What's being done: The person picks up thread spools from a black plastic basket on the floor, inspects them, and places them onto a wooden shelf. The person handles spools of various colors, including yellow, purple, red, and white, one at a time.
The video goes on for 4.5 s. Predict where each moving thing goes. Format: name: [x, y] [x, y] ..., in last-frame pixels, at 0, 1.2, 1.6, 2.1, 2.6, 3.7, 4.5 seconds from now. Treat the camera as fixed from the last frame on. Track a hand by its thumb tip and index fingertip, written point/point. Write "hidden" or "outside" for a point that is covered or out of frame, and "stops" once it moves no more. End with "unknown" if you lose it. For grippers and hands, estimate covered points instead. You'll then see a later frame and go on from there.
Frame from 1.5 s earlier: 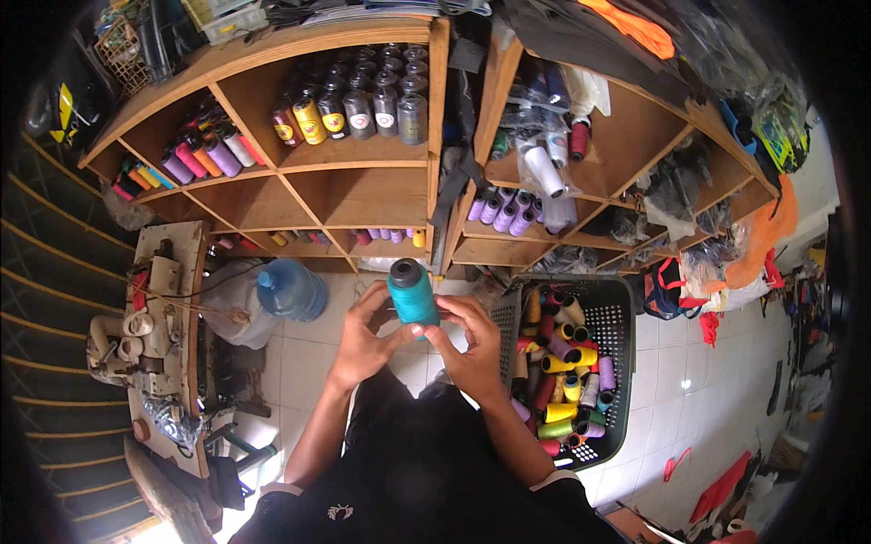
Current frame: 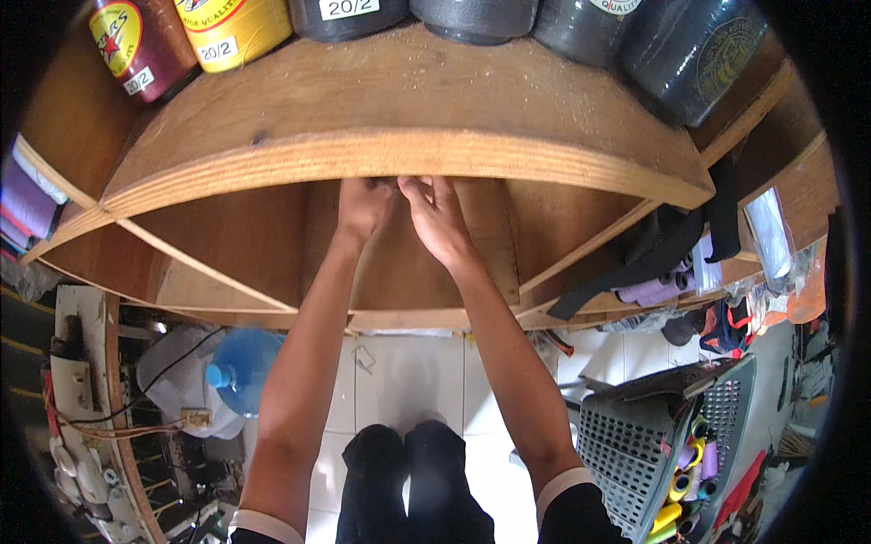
left hand: [396, 174]/[387, 153] [378, 163]/[371, 152] [375, 175]/[367, 163] [305, 469]/[307, 474] [330, 487]/[327, 492] [403, 539]/[394, 535] outside/[394, 543]
right hand: [402, 178]/[413, 157] [406, 182]/[418, 166] [398, 187]/[409, 168] [505, 484]/[507, 483] [502, 528]/[507, 528] [625, 504]/[645, 498] [627, 495]/[647, 481]

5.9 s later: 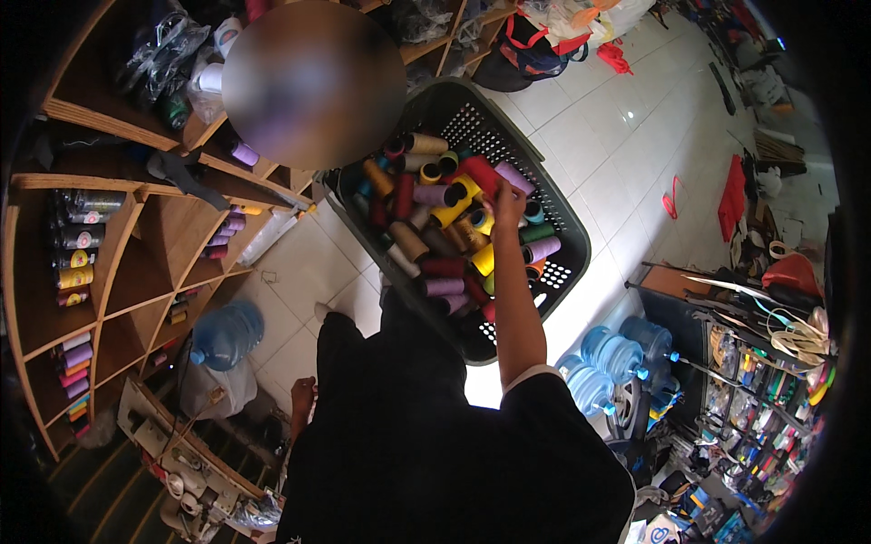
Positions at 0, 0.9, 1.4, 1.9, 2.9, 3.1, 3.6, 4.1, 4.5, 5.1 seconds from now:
white thread spool: [403, 261] [403, 261] [403, 261] [403, 261] hidden hidden [405, 242] [360, 263] [305, 255] [276, 263]
light purple thread spool: [433, 194] [433, 197] [434, 221] [458, 147] [439, 135] stops
bright red thread spool: [482, 175] [461, 146] stops
left hand: [314, 376]/[314, 380] [313, 380]/[315, 384] [308, 367]/[310, 371] [306, 371]/[307, 374] [300, 334]/[302, 335] [296, 326]/[297, 326] [317, 290]/[315, 280] [329, 301]/[362, 264] [274, 297]/[318, 251] [260, 298]/[286, 251]
right hand: [500, 179]/[506, 184] [438, 204]/[446, 205] [459, 233]/[458, 233] [473, 159]/[478, 165] [404, 252]/[392, 238] [404, 253]/[391, 239] [422, 230]/[423, 223] [410, 270]/[418, 220] [359, 329]/[356, 304] [339, 343]/[342, 338]

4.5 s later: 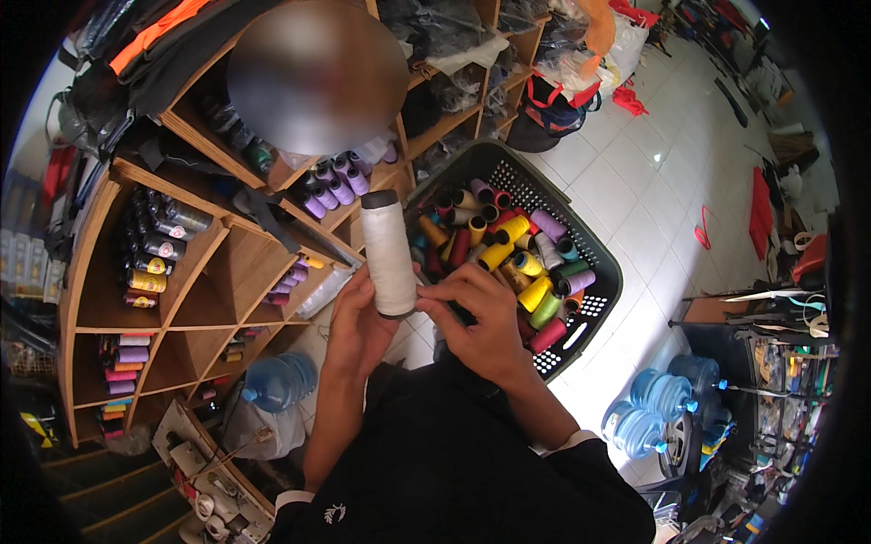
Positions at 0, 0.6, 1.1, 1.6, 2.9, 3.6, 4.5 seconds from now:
white thread spool: [388, 254] [366, 258] [355, 272] [346, 278] [296, 298] [267, 366] [236, 276]
left hand: [365, 278]/[398, 253] [356, 274]/[374, 251] [339, 286]/[364, 255] [337, 295]/[355, 265] [272, 316]/[306, 277] [283, 381]/[263, 364] [244, 282]/[235, 277]
right hand: [428, 309]/[428, 285] [415, 310]/[417, 306] [401, 307]/[406, 303] [383, 322]/[391, 314] [355, 349]/[339, 320] [282, 378]/[269, 355] [247, 284]/[242, 271]

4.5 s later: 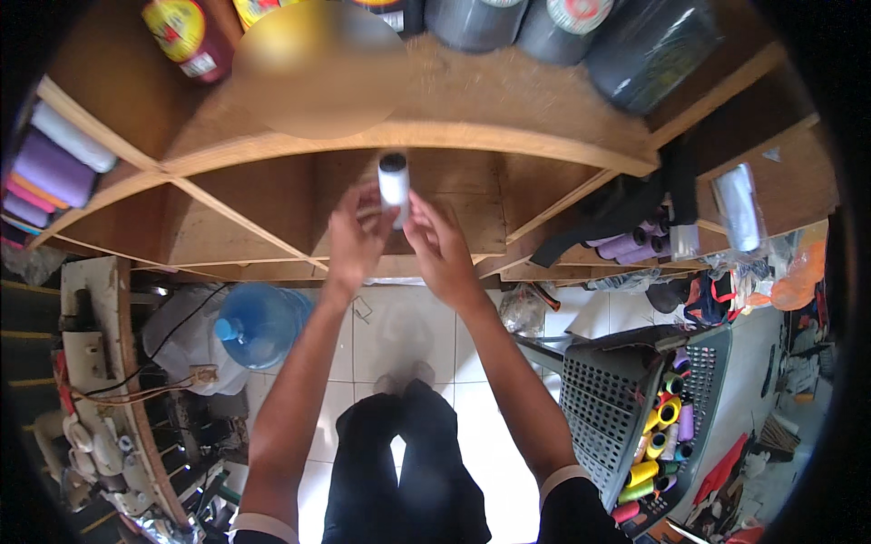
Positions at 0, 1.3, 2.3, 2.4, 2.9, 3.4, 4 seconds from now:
dark red thread spool: [641, 399] [641, 399] [641, 399] [641, 399] [641, 399] [636, 391] [758, 467]
left hand: [397, 211]/[386, 186] [375, 101]/[363, 96] [293, 462]/[284, 464] [297, 440]/[292, 449] [389, 444]/[386, 444] [334, 496]/[334, 502] [699, 492]/[696, 458]
right hand: [408, 225]/[413, 192] [411, 118]/[401, 114] [514, 492]/[514, 491] [538, 489]/[538, 485] [611, 426]/[623, 424] [604, 399]/[624, 399] [700, 497]/[735, 457]

